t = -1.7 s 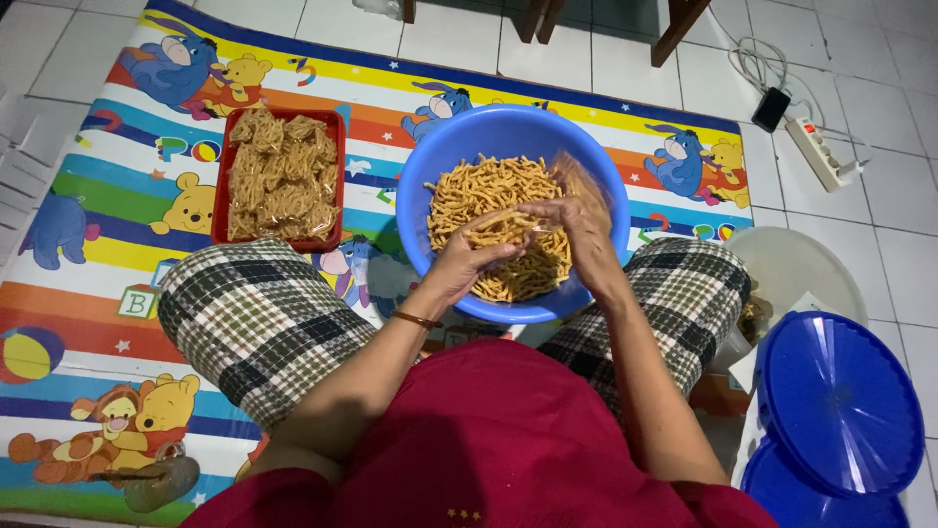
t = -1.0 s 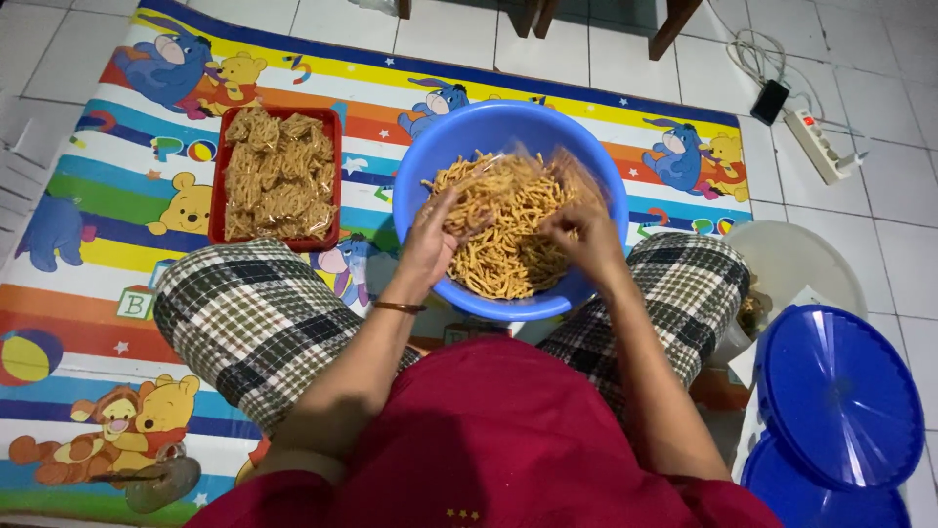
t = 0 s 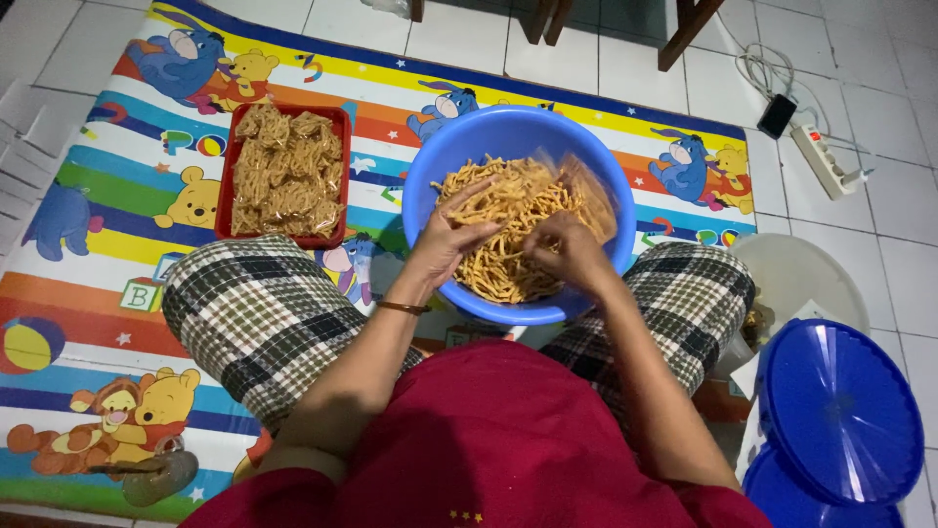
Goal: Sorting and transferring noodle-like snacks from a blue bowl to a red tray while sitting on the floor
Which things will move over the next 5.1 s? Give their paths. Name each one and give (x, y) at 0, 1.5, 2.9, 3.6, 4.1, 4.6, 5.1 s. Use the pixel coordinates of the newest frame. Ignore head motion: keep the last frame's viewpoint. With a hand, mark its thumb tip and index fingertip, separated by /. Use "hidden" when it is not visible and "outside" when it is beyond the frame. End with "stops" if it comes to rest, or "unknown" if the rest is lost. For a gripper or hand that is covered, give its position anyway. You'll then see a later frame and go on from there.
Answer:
small clear plastic bag of snack sticks: (495, 202) (514, 219) (499, 199) (446, 167) (439, 167) (459, 179) (506, 217)
left hand: (497, 231)/(489, 180) (512, 249)/(507, 212) (490, 226)/(481, 194) (450, 188)/(435, 165) (444, 188)/(427, 167) (462, 203)/(449, 178) (510, 242)/(505, 212)
right hand: (530, 254)/(530, 244) (561, 187)/(541, 198) (528, 180)/(516, 167) (562, 233)/(565, 221) (489, 215)/(491, 201) (537, 213)/(542, 205) (552, 202)/(558, 188)

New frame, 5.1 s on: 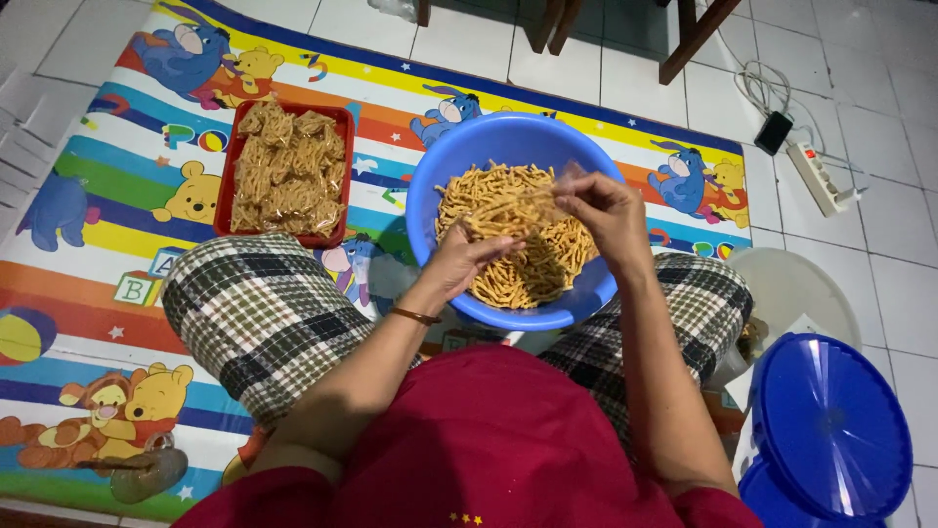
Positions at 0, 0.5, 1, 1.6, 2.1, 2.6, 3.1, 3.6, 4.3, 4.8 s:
small clear plastic bag of snack sticks: (507, 217) (508, 220) (510, 217) (509, 218) (506, 221) (509, 221) (508, 221) (517, 227) (512, 239) (511, 238)
left hand: (510, 242)/(506, 212) (512, 247)/(511, 218) (507, 241)/(508, 218) (495, 223)/(503, 209) (497, 237)/(498, 218) (509, 248)/(509, 220) (512, 250)/(514, 225) (513, 242)/(516, 221) (525, 259)/(527, 228) (522, 265)/(523, 225)
right hand: (554, 203)/(560, 189) (539, 210)/(548, 198) (533, 201)/(563, 174) (561, 194)/(554, 179) (540, 212)/(548, 179) (536, 216)/(549, 190) (535, 218)/(545, 195) (587, 201)/(581, 189) (541, 234)/(540, 227) (537, 227)/(541, 226)

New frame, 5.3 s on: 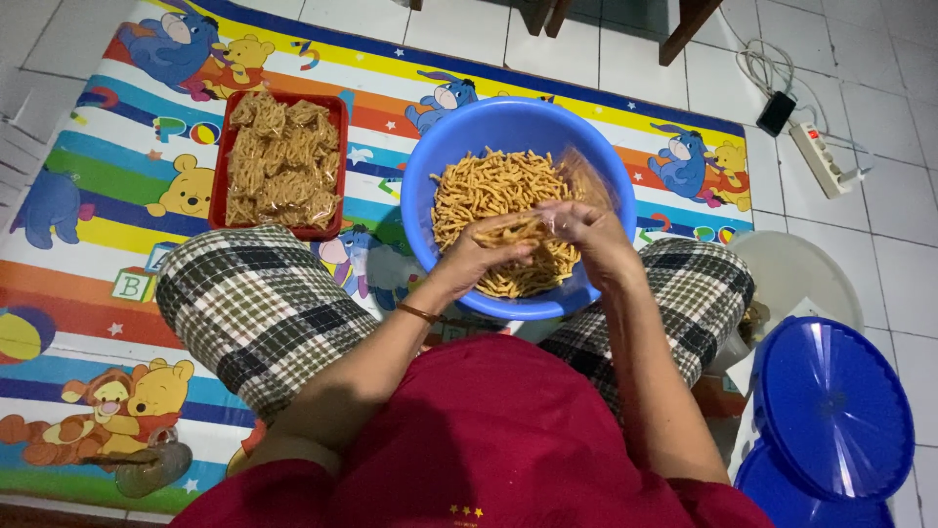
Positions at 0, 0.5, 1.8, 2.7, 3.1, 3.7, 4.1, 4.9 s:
small clear plastic bag of snack sticks: (509, 229) (513, 230) (495, 208) (474, 189) (484, 199) (505, 215) (511, 216) (500, 207)
left hand: (524, 253)/(526, 215) (512, 237)/(519, 216) (495, 208)/(501, 194) (450, 153)/(479, 163) (497, 226)/(488, 191) (509, 249)/(502, 205) (513, 254)/(510, 211) (505, 238)/(500, 203)
right hand: (548, 223)/(549, 219) (547, 207)/(544, 214) (538, 187)/(534, 176) (497, 207)/(501, 196) (532, 170)/(533, 164) (565, 156)/(570, 143) (557, 165)/(554, 156) (527, 200)/(530, 208)

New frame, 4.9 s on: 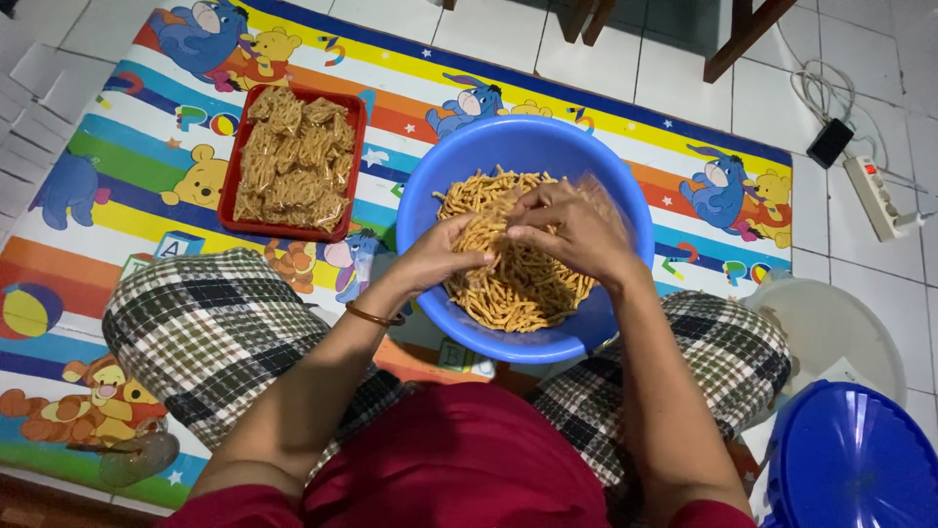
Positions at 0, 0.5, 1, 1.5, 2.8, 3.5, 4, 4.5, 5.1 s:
small clear plastic bag of snack sticks: (487, 233) (451, 193) (469, 222) (496, 246) (488, 239) (466, 210) (480, 217) (501, 247) (501, 245)
left hand: (491, 265)/(492, 225) (459, 206)/(456, 176) (462, 206)/(474, 199) (489, 221)/(505, 218) (488, 256)/(490, 230) (445, 183)/(468, 181) (458, 193)/(479, 189) (497, 213)/(499, 216) (500, 289)/(503, 232)
right hand: (510, 234)/(516, 240) (488, 277)/(478, 271) (524, 221)/(521, 202) (549, 194)/(560, 177) (524, 243)/(521, 242) (560, 212)/(544, 196) (580, 182)/(573, 172) (552, 216)/(547, 212) (542, 222)/(542, 222)

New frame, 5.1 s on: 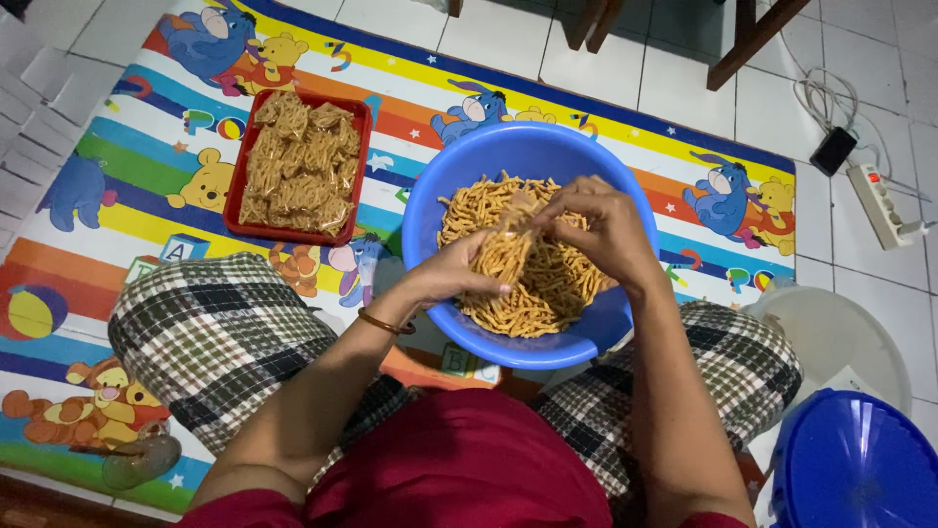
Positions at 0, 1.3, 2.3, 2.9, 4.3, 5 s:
small clear plastic bag of snack sticks: (504, 249) (498, 252) (473, 232) (494, 279) (460, 209) (507, 262)
left hand: (503, 294)/(506, 237) (505, 269)/(508, 244) (475, 220)/(481, 210) (506, 283)/(511, 259) (453, 189)/(459, 175) (491, 221)/(505, 226)
right hand: (545, 226)/(545, 226) (523, 243)/(527, 240) (547, 225)/(546, 222) (511, 255)/(515, 248) (552, 236)/(550, 228) (561, 205)/(561, 195)

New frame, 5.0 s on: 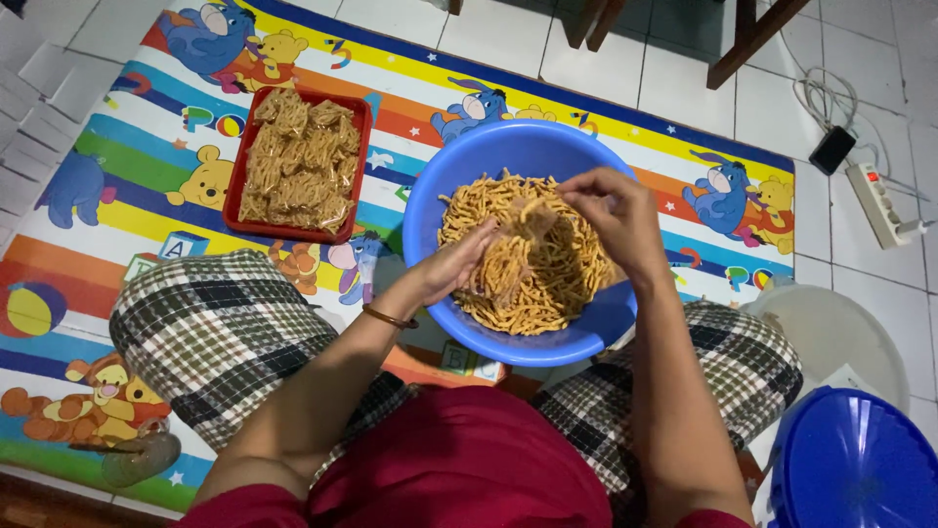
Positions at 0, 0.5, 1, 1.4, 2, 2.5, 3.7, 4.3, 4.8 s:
small clear plastic bag of snack sticks: (507, 258) (512, 260) (509, 262) (505, 254) (447, 188) (427, 172) (512, 244) (505, 262) (503, 264)
curved yellow snack stick: (531, 207) (524, 216) (514, 224) hidden hidden hidden hidden hidden hidden
left hand: (491, 217)/(505, 223) (509, 296)/(522, 256) (520, 305)/(522, 254) (512, 283)/(520, 245) (468, 210)/(458, 175) (448, 186)/(436, 161) (516, 276)/(516, 237) (509, 281)/(513, 260) (508, 276)/(516, 249)
right hand: (561, 201)/(561, 191) (551, 205)/(547, 203) (538, 212)/(539, 211) (529, 225)/(528, 219) (562, 222)/(554, 218) (508, 243)/(508, 236) (526, 199)/(535, 190) (507, 229)/(506, 228) (507, 236)/(503, 250)

